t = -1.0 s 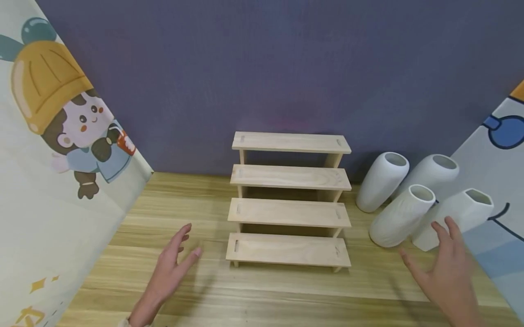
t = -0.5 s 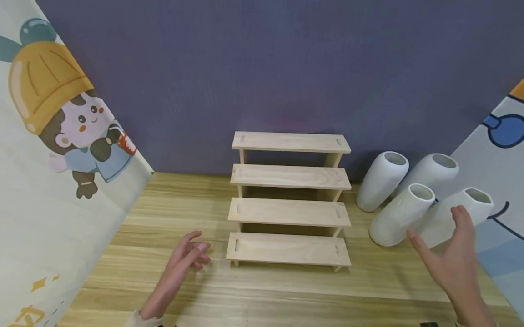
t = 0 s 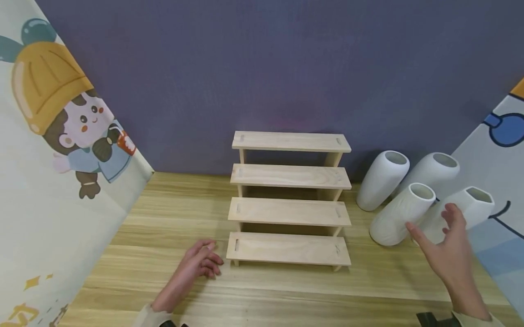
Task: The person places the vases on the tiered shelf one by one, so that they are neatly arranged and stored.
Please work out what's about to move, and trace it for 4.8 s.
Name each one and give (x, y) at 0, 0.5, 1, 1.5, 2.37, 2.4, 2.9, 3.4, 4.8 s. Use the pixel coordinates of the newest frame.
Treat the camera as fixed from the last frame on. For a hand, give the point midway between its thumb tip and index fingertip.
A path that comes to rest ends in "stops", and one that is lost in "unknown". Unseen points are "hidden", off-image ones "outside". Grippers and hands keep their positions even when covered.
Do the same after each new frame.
left hand: (217, 245) (227, 257) (231, 258) (234, 263) stops
right hand: (437, 215) (425, 210) (419, 207) (416, 205) (413, 197) (412, 197) (416, 196) (420, 194) (416, 201)

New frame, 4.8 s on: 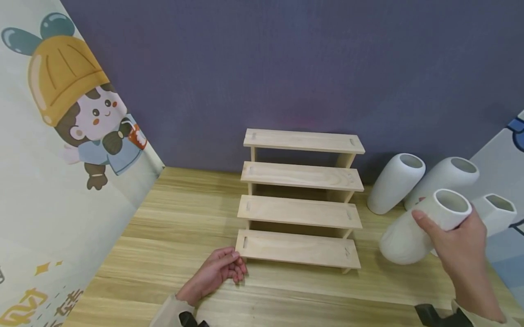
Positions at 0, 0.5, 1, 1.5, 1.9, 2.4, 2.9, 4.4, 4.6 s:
white textured vase with round mouth: (424, 227) (415, 231) (399, 235) (378, 237) (362, 237) (339, 236) (324, 233) (274, 220) (268, 220)
right hand: (432, 207) (418, 211) (399, 215) (376, 219) (359, 220) (335, 220) (318, 217) (266, 206) (260, 205)

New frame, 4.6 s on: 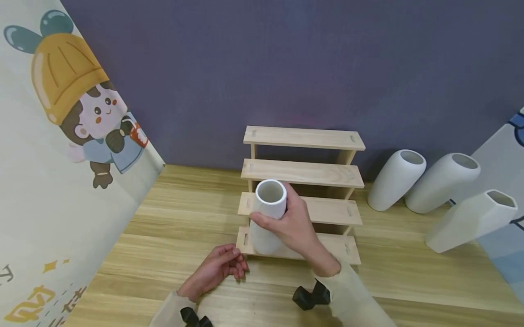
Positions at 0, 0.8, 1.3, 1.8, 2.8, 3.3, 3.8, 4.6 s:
right hand: (260, 202) (249, 201) (249, 204) (252, 206) (278, 215) (296, 216) (318, 215) (361, 212)

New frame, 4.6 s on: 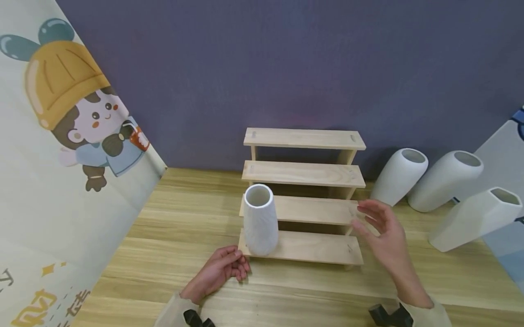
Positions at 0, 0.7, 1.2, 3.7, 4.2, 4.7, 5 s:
right hand: (363, 212) (402, 217) (429, 220) unknown

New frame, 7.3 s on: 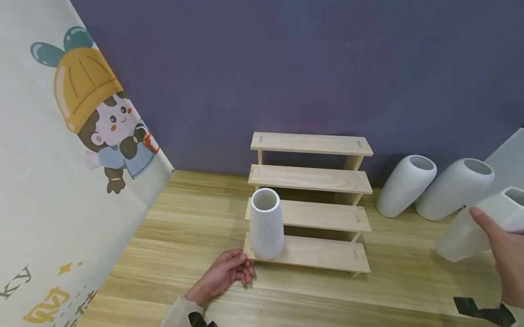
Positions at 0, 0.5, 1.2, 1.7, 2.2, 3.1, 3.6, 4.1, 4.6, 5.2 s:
white faceted vase with pentagonal mouth: (485, 224) (477, 220) (467, 215) (448, 209) (429, 201) (399, 192) (388, 187) (380, 167) (370, 142) (352, 157)
right hand: (509, 209) (498, 205) (482, 200) (452, 194) (432, 186) (403, 176) (391, 169) (380, 149) (367, 126) (349, 138)

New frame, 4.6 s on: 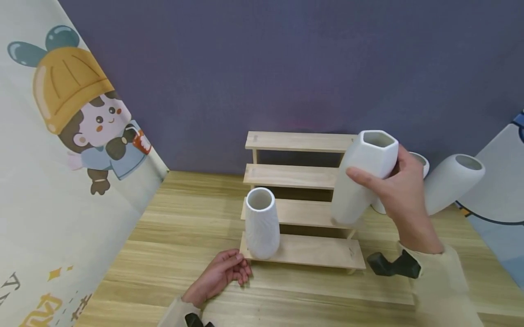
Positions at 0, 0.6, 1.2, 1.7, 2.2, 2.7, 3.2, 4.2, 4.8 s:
white faceted vase with pentagonal mouth: (363, 177) (340, 193) (307, 218) (294, 208) (282, 205) (254, 219) (256, 220) (258, 220) (265, 211)
left hand: (244, 264) (235, 272) (216, 290) (220, 287) (220, 286) (202, 296) (207, 296) (207, 296) (217, 288)
right hand: (362, 158) (338, 172) (304, 196) (291, 187) (278, 185) (251, 197) (252, 200) (257, 200) (286, 193)

